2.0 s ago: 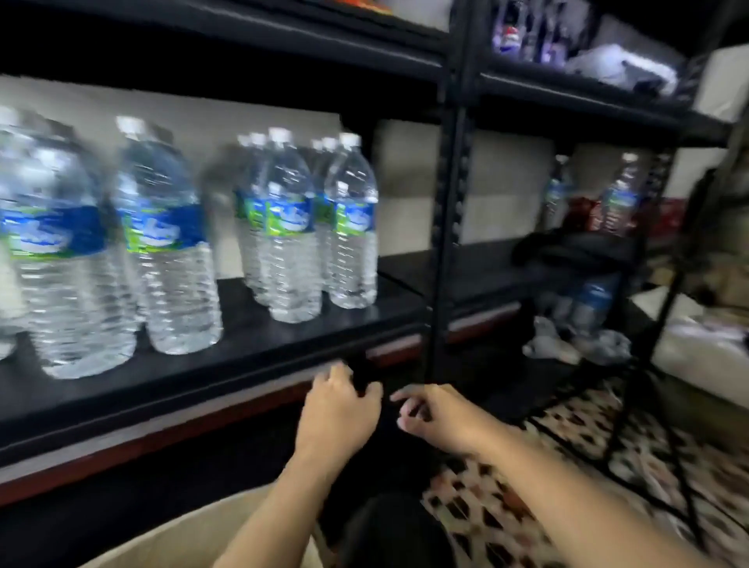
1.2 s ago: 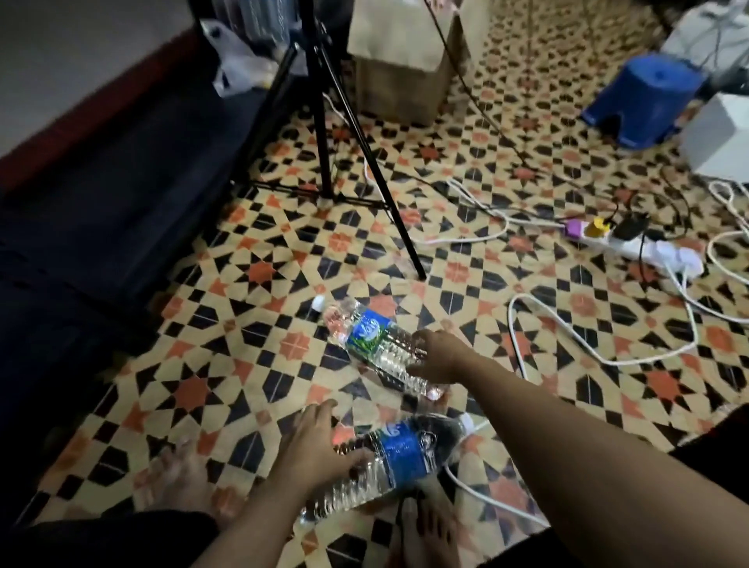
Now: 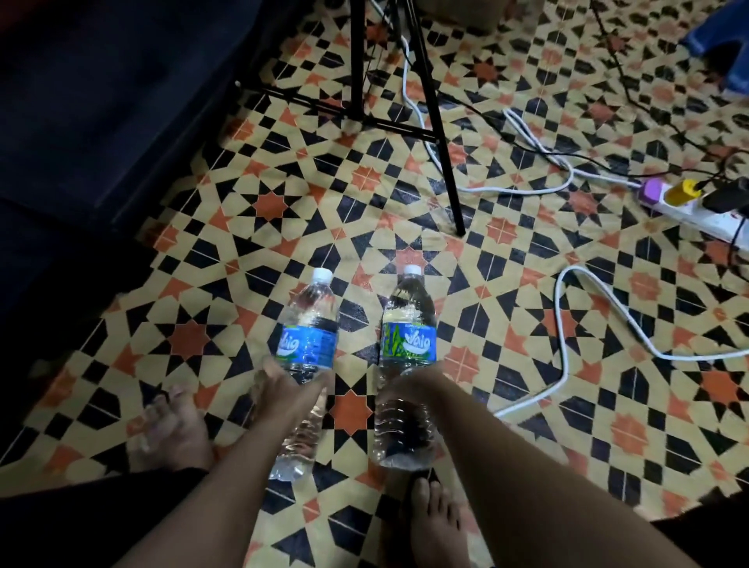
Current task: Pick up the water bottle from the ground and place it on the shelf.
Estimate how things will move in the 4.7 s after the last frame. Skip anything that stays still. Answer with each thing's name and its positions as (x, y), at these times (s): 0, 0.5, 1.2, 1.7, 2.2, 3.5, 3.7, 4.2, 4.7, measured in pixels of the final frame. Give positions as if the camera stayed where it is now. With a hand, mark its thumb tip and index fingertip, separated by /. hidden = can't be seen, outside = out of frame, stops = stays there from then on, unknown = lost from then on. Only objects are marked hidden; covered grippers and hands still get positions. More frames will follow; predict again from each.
clear water bottle with blue-green label: (303, 375) (324, 378) (322, 378) (256, 319) hidden hidden hidden hidden hidden
clear water bottle with blue-green label: (407, 369) (393, 386) (389, 386) (380, 312) hidden hidden hidden hidden hidden
left hand: (335, 372)/(285, 368) (360, 379)/(293, 359) (351, 380)/(289, 362) (297, 306)/(226, 299) unknown
right hand: (365, 395)/(403, 387) (348, 388)/(400, 381) (339, 389)/(393, 378) (321, 308)/(411, 271) unknown

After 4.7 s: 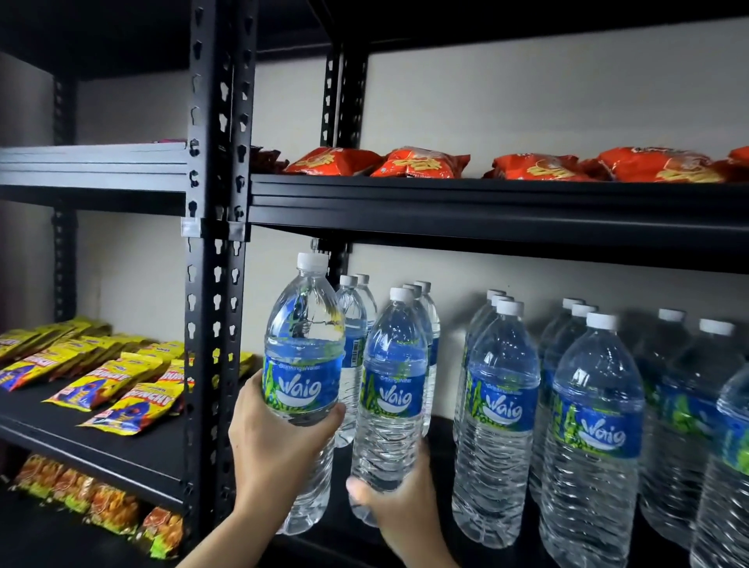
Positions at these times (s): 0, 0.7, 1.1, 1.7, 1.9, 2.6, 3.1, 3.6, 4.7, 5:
clear water bottle with blue-green label: (301, 398) (298, 409) (306, 403) (311, 398) (309, 378) (309, 384) (319, 379) stops
left hand: (342, 406)/(285, 374) (339, 415)/(284, 384) (343, 410)/(289, 379) (344, 405)/(289, 376) (340, 388)/(292, 366) (334, 441)/(297, 412) (339, 446)/(301, 416) (336, 471)/(294, 417) (336, 473)/(287, 415) (330, 473)/(278, 430)
right hand: (345, 487)/(391, 426) (343, 499)/(375, 458) (347, 484)/(386, 449) (350, 481)/(393, 442) (353, 480)/(391, 444) (347, 488)/(389, 447) (350, 486)/(394, 442) (356, 488)/(390, 446) (355, 493)/(383, 450) (348, 494)/(395, 449)

